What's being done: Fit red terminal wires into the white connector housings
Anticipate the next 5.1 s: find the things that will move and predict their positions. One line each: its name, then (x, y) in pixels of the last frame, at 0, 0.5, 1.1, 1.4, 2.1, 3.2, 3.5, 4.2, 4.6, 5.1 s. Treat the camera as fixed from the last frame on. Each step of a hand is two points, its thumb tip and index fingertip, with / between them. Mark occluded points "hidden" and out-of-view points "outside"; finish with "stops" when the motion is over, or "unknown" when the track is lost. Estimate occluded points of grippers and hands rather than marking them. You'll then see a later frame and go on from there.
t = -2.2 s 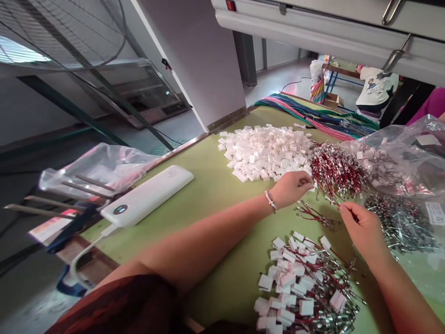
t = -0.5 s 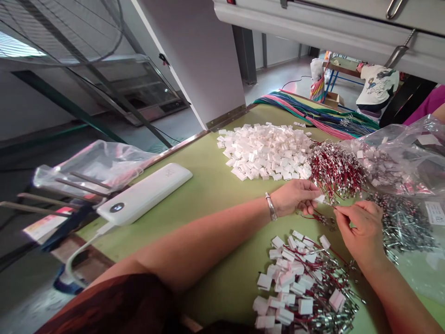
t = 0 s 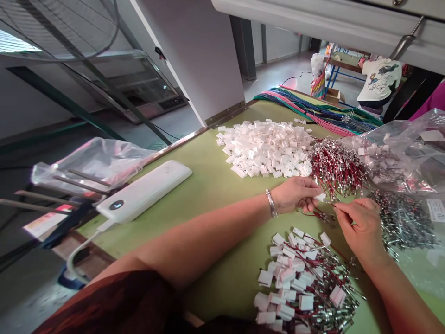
white connector housing: (321, 197) (320, 198) (323, 207) (326, 213) hidden hidden hidden hidden hidden hidden
red terminal wire: (337, 207) (336, 207) (330, 213) (332, 218) hidden hidden hidden hidden hidden hidden
white connector housing: hidden hidden hidden hidden hidden (309, 194) (309, 198) (311, 209) (312, 209) hidden
red terminal wire: hidden hidden hidden hidden hidden (330, 201) (324, 205) (320, 213) (319, 212) hidden
left hand: (325, 192)/(321, 196) (324, 194)/(320, 197) (329, 208)/(325, 206) (330, 210)/(327, 211) (287, 169)/(289, 174) (313, 195)/(315, 190) (313, 198)/(311, 195) (315, 208)/(313, 206) (315, 206)/(313, 204) (288, 174)/(289, 175)
right hand: (338, 209)/(334, 209) (337, 209)/(334, 210) (331, 212)/(331, 220) (331, 217)/(331, 225) (325, 247)/(321, 254) (330, 204)/(326, 208) (326, 209)/(318, 210) (321, 213)/(317, 221) (320, 213)/(321, 229) (315, 214)/(314, 216)

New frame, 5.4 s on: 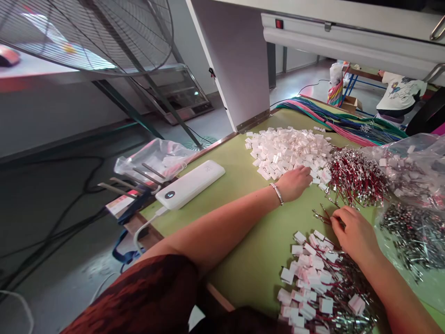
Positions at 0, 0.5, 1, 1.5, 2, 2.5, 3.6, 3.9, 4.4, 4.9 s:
white connector housing: hidden hidden (326, 200) (331, 204) (332, 205) (333, 210) hidden hidden hidden hidden
red terminal wire: hidden hidden (344, 211) (336, 216) (339, 218) (339, 221) hidden hidden hidden hidden
left hand: (308, 183)/(307, 184) (307, 181)/(312, 180) (330, 197)/(333, 195) (334, 203)/(336, 200) (335, 207)/(336, 203) (334, 211)/(337, 208) (321, 186)/(326, 184) (322, 192)/(323, 191) (312, 193)/(325, 189) (321, 189)/(323, 190)
right hand: (334, 218)/(334, 223) (335, 217)/(333, 221) (342, 214)/(340, 222) (338, 217)/(339, 227) (338, 219)/(341, 229) (337, 222)/(342, 231) (334, 222)/(334, 226) (333, 218)/(332, 223) (344, 212)/(343, 215) (343, 212)/(341, 220)

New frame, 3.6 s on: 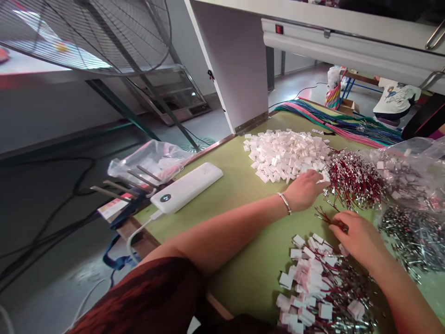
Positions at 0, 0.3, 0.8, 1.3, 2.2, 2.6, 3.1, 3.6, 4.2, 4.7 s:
white connector housing: hidden hidden hidden (319, 191) (330, 203) (331, 215) hidden hidden hidden hidden
red terminal wire: hidden hidden (344, 212) (342, 214) (335, 217) (336, 221) hidden hidden hidden hidden
white connector housing: hidden hidden (332, 201) (332, 201) (332, 201) (332, 201) (332, 201) (330, 204) (331, 200) (333, 214)
left hand: (320, 188)/(325, 187) (321, 194)/(322, 193) (311, 195)/(324, 191) (320, 192)/(322, 192) (331, 202)/(332, 200) (333, 215)/(333, 214) (331, 201)/(332, 199) (328, 203)/(330, 203) (331, 199)/(330, 197) (334, 211)/(333, 209)
right hand: (334, 225)/(333, 229) (332, 221)/(331, 226) (343, 215)/(342, 218) (342, 215)/(340, 223) (337, 216)/(335, 229) (334, 221)/(339, 236) (330, 230)/(329, 240) (342, 214)/(342, 219) (346, 213)/(342, 217) (340, 222)/(339, 230)

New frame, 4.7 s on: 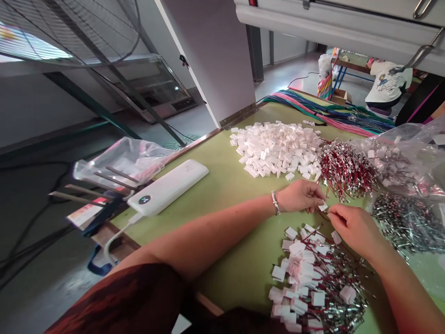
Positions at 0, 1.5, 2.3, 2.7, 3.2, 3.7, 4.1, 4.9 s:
white connector housing: (323, 206) (326, 204) (299, 211) stops
red terminal wire: (330, 212) (333, 209) (312, 220) stops
white connector housing: hidden hidden hidden hidden (306, 178) (321, 197) (321, 209) hidden
red terminal wire: hidden hidden (318, 207) (337, 201) (334, 204) (334, 202) (328, 211) hidden
left hand: (325, 202)/(324, 201) (326, 201)/(323, 201) (307, 180)/(309, 175) (309, 184)/(310, 183) (306, 182)/(308, 181) (324, 195)/(323, 194) (326, 208)/(323, 207) (308, 183)/(312, 185)
right hand: (331, 213)/(330, 221) (330, 208)/(330, 219) (323, 209)/(323, 211) (336, 202)/(335, 204) (334, 204)/(335, 213) (335, 204)/(337, 214) (328, 212)/(327, 221) (329, 206)/(329, 210)

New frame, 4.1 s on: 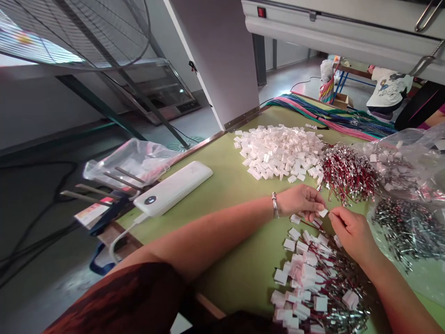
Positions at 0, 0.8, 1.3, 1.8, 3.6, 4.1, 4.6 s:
large bunch of wired connectors: (316, 276) (316, 276) (316, 276) (316, 276) (314, 298) (309, 282) (327, 263)
left hand: (329, 212)/(326, 211) (311, 186)/(314, 188) (326, 195)/(324, 197) (327, 199)/(322, 202) (333, 227)/(321, 228) (329, 238)/(332, 219) (342, 214)/(348, 236)
right hand: (331, 216)/(329, 224) (331, 210)/(331, 214) (332, 208)/(334, 214) (338, 207)/(338, 210) (322, 333)/(315, 252) (327, 291)/(325, 239) (344, 290)/(332, 248)

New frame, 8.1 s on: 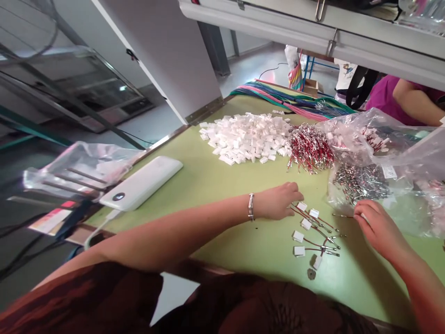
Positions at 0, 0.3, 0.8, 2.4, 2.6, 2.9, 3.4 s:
clear plastic bag of connectors: (365, 139) (365, 139) (365, 139) (358, 131) (361, 135) stops
left hand: (295, 213)/(303, 202) (300, 215)/(308, 207) (302, 210)/(304, 206) (367, 146)/(381, 144) (302, 127)/(308, 128) (292, 157)/(290, 160) (300, 152)/(299, 150)
right hand: (354, 216)/(351, 220) (349, 220)/(346, 222) (330, 260)/(316, 223) unknown

